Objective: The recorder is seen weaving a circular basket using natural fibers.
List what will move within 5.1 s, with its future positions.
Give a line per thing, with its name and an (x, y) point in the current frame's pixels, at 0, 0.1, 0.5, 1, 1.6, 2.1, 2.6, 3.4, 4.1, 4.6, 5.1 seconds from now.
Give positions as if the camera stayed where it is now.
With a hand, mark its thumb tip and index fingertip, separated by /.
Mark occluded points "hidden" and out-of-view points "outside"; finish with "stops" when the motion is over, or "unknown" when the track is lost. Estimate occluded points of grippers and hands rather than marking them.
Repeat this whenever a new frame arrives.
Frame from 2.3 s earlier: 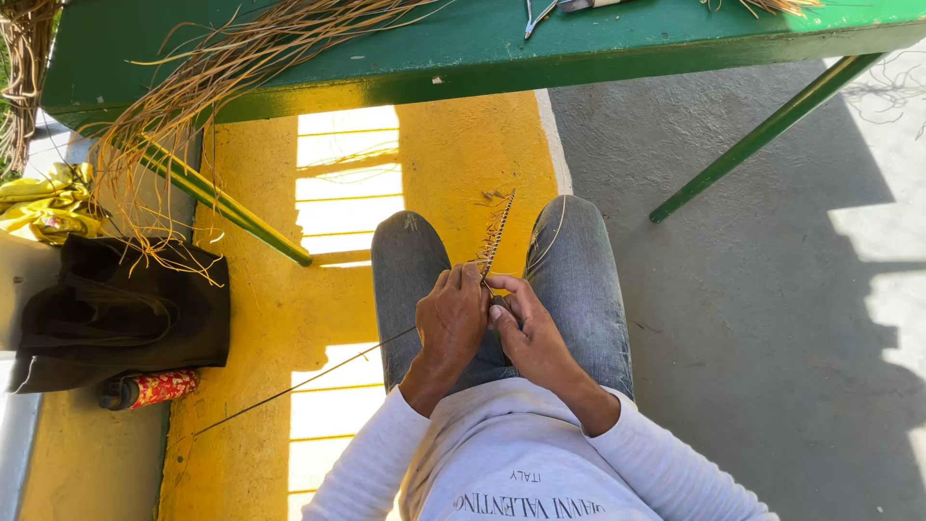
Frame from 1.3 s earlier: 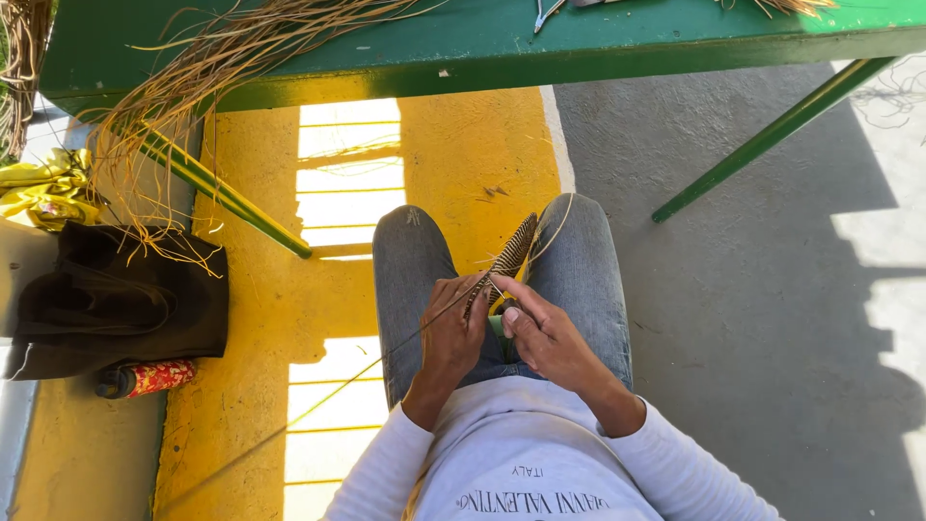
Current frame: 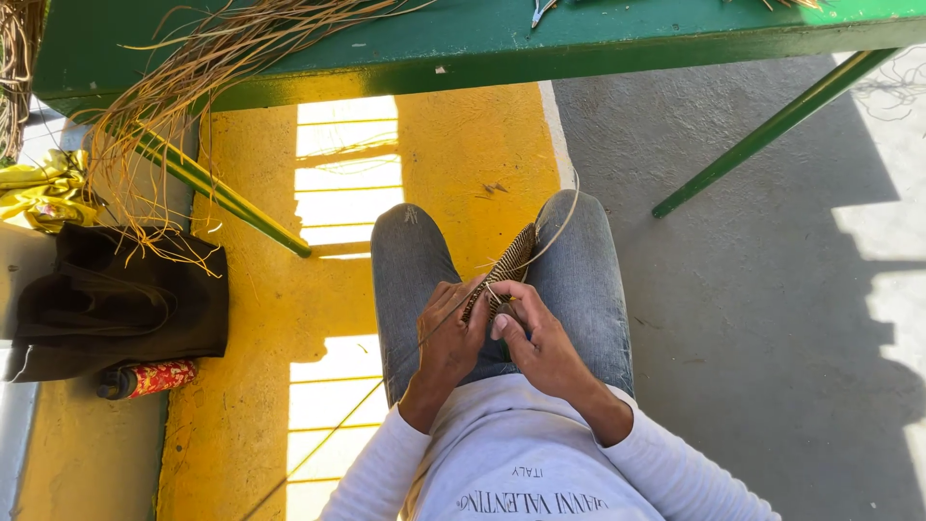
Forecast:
oval woven basket base: (501, 272) (500, 273) (490, 261) (487, 267) (488, 263) (488, 267) (486, 268) (486, 269) (488, 270) (457, 286) (476, 280)
awl with blue handle: (505, 307) (506, 307) (511, 309) (505, 310) (506, 304) (503, 310) (504, 310) (504, 316) (496, 303) (488, 319) (481, 312)
left hand: (483, 296)/(484, 274) (484, 296)/(485, 275) (490, 300)/(486, 273) (481, 293)/(479, 271) (481, 291)/(477, 271) (483, 295)/(479, 273) (480, 297)/(478, 271) (483, 294)/(480, 266) (479, 289)/(476, 263) (419, 273)/(404, 256) (449, 294)/(446, 283)
right hand: (501, 319)/(495, 289) (501, 319)/(495, 288) (503, 319)/(500, 290) (501, 320)/(490, 286) (504, 309)/(488, 288) (497, 315)/(489, 286) (496, 319)/(490, 283) (497, 307)/(485, 287) (495, 304)/(483, 284) (482, 331)/(471, 294) (470, 320)/(465, 288)

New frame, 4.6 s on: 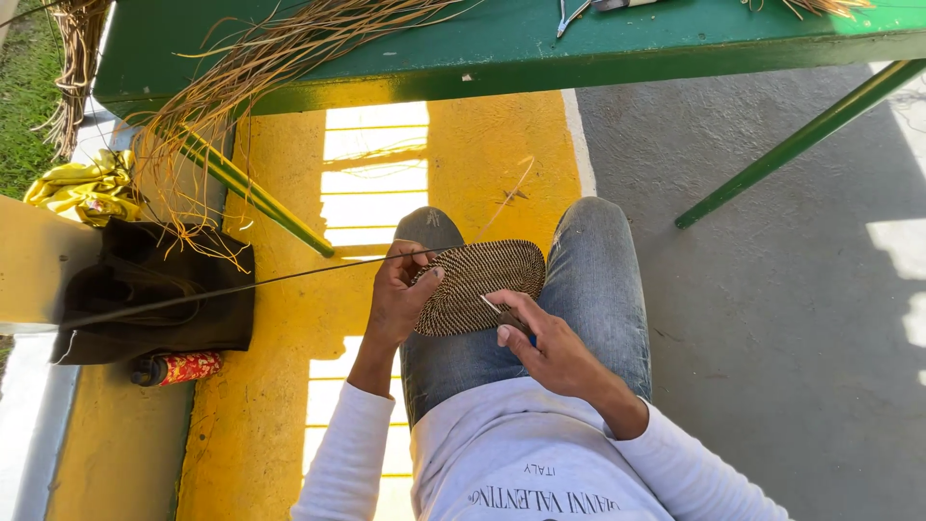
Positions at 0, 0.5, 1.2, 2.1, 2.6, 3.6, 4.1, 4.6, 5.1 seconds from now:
oval woven basket base: (477, 287) (497, 282) (503, 278) (490, 285) (501, 288) (500, 286) (493, 273) (495, 271) (488, 273)
awl with blue handle: (508, 320) (501, 312) (508, 317) (556, 291) (532, 308) hidden hidden (790, 243) (526, 257)
pale weaving fiber strand: (506, 200) (506, 200) (506, 200) (506, 200) (500, 327) (564, 371) (575, 259) (615, 234) (530, 274)
left hand: (442, 272)/(427, 256) (470, 295)/(467, 284) (483, 296)/(479, 283) (451, 287)/(450, 280) (466, 316)/(450, 313) (476, 302)/(454, 295) (469, 268)/(469, 260) stops
right hand: (501, 331)/(492, 295) (490, 320)/(486, 288) (501, 326)/(496, 298) (531, 281)/(538, 257) (502, 300)/(501, 288) (498, 299)/(507, 286) (484, 281)/(486, 262) (766, 203)/(780, 197) (498, 243)/(494, 234)

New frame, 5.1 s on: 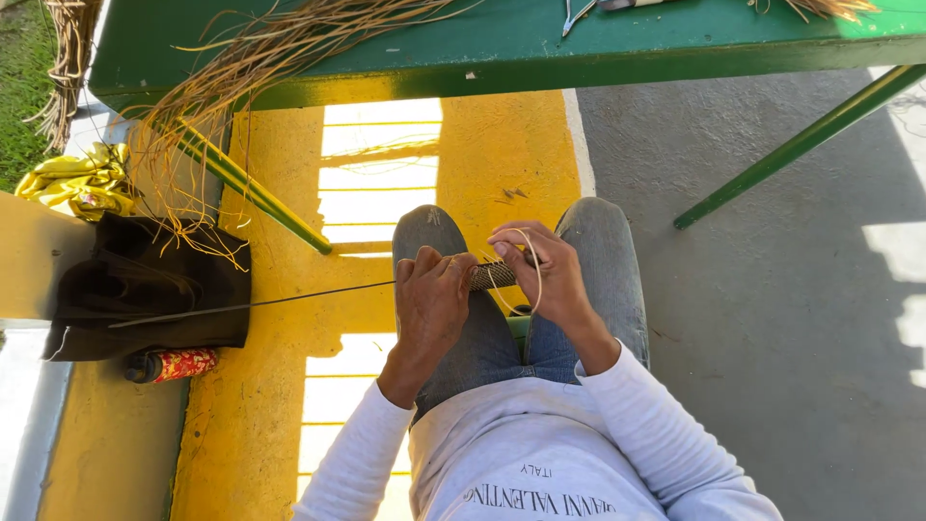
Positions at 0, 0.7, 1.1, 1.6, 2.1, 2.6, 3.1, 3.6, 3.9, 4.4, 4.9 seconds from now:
awl with blue handle: (531, 258) (525, 259) (523, 253) (532, 267) (543, 283) (753, 362) (533, 252) (522, 253) (518, 257) (531, 269) (546, 282)
pale weaving fiber strand: (535, 275) (559, 278) (556, 269) (511, 208) (497, 246) (564, 302) (529, 287) (533, 277) (528, 277) (528, 234) (484, 239)
left hand: (476, 271)/(473, 262) (477, 277)/(475, 265) (478, 278)/(476, 266) (472, 254)/(469, 251) (473, 254)/(467, 253) (479, 260)/(471, 261) (471, 267)/(471, 255) (471, 271)/(469, 261) (472, 273)/(470, 263) (466, 251)/(464, 246) (471, 258)/(465, 253)
right hand: (503, 243)/(499, 234) (494, 254)/(490, 257) (487, 261)/(487, 265) (486, 281)/(487, 265) (510, 266)/(511, 263) (695, 312)/(722, 310) (504, 242)/(493, 237) (492, 245)/(488, 244) (484, 256)/(481, 259) (482, 289)/(481, 275) (507, 265)/(507, 266)

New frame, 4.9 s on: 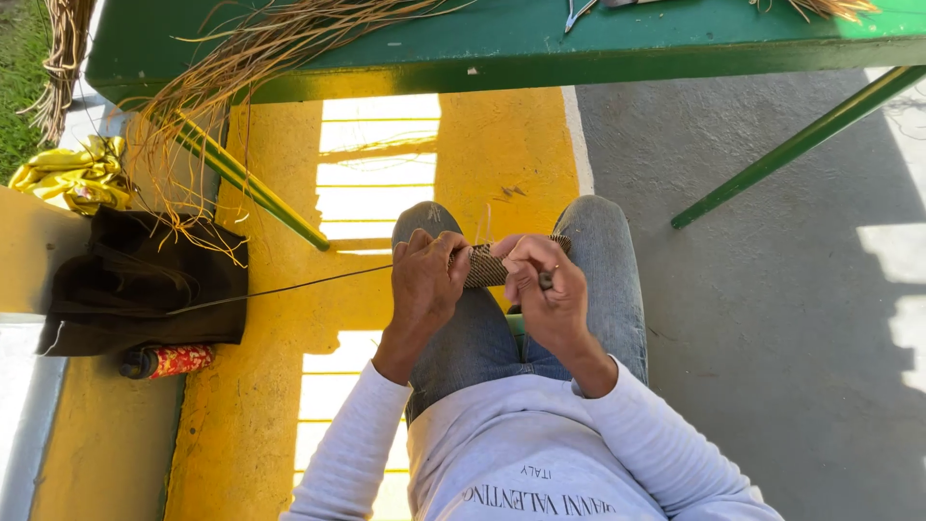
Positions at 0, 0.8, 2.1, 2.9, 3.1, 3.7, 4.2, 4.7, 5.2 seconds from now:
awl with blue handle: (546, 279) (584, 257) hidden hidden hidden hidden hidden (620, 329) (513, 249)
pale weaving fiber strand: (488, 229) (487, 310) (499, 292) (482, 217) (474, 206) (463, 237) (465, 236) (498, 286) (509, 266)
left hand: (470, 256)/(464, 252) (463, 260)/(464, 252) (465, 272)/(463, 261) (459, 263)/(464, 252) (458, 266)/(469, 249) (456, 256)/(467, 240) (456, 256)/(468, 236) (453, 256)/(458, 235) (457, 270)/(459, 258)
right hand: (507, 263)/(507, 263) (557, 226)/(544, 210) (473, 252)/(474, 252) (479, 258)/(477, 248) (477, 239)/(476, 234) (469, 262)/(470, 250) (468, 263)/(470, 251) (558, 308)/(564, 304) (477, 240)/(476, 231)

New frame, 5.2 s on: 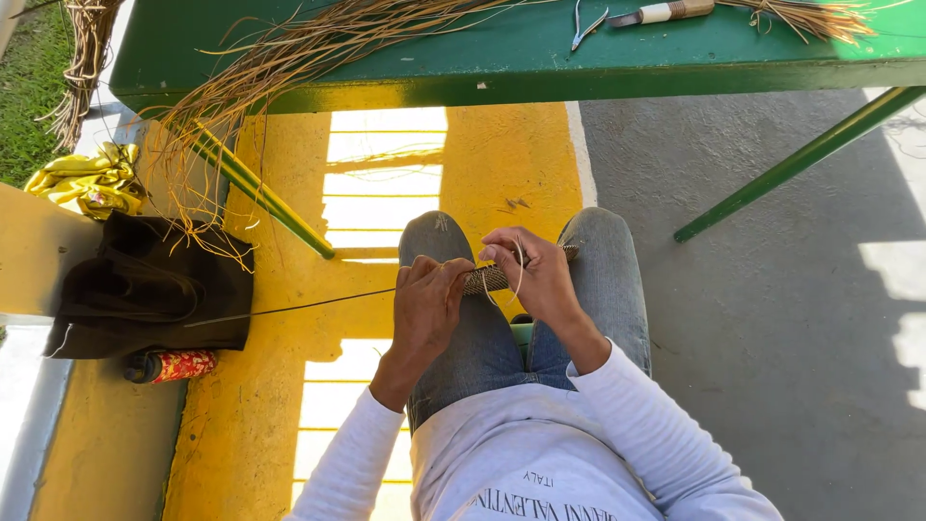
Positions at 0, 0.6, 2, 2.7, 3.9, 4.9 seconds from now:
pale weaving fiber strand: (519, 275) (518, 283) (499, 254) (475, 297) (517, 293) (508, 250)
left hand: (468, 277)/(470, 266) (472, 282)/(470, 269) (473, 264)/(488, 248) (472, 257)/(485, 241) (477, 277)/(474, 258) (470, 267)/(472, 256)
right hand: (489, 249)/(488, 240) (489, 258)/(489, 254) (504, 245)/(505, 237) (464, 368)/(450, 363) (493, 256)/(493, 253) (485, 282)/(487, 267)

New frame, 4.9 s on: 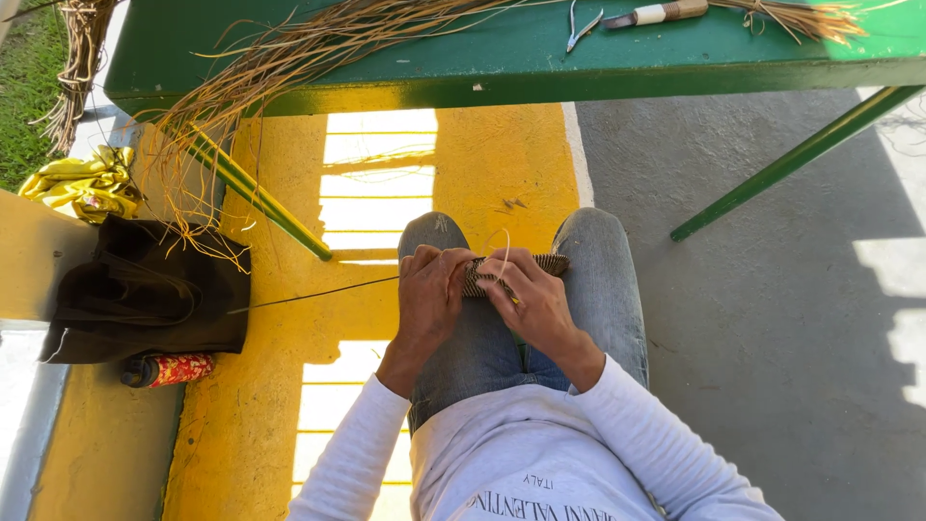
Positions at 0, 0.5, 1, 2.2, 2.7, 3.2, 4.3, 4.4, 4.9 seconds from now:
oval woven basket base: (492, 275) (492, 275) (494, 272) (488, 277) (489, 281) (492, 282) (500, 290) (503, 292) (495, 299)
awl with blue handle: hidden hidden hidden (520, 255) (521, 259) (526, 260) (543, 328) (546, 329) (538, 326)
pale weaving fiber strand: (505, 249) (480, 232) (478, 244) (501, 271) (510, 281) (516, 284) (515, 351) (521, 354) (509, 346)
left hand: (468, 266)/(469, 256) (464, 266)/(481, 246) (464, 263)/(477, 245) (459, 271)/(466, 258) (464, 280)/(466, 249) (471, 279)/(473, 252) (463, 315)/(446, 300) (437, 306)/(422, 290) (469, 329)/(451, 330)
right hand: (483, 282)/(485, 267) (475, 228)/(475, 224) (480, 270)/(477, 264) (487, 244)/(485, 233) (492, 250)/(488, 248) (495, 253)/(495, 249) (508, 318)/(507, 299) (513, 318)/(511, 298) (505, 320)/(504, 302)

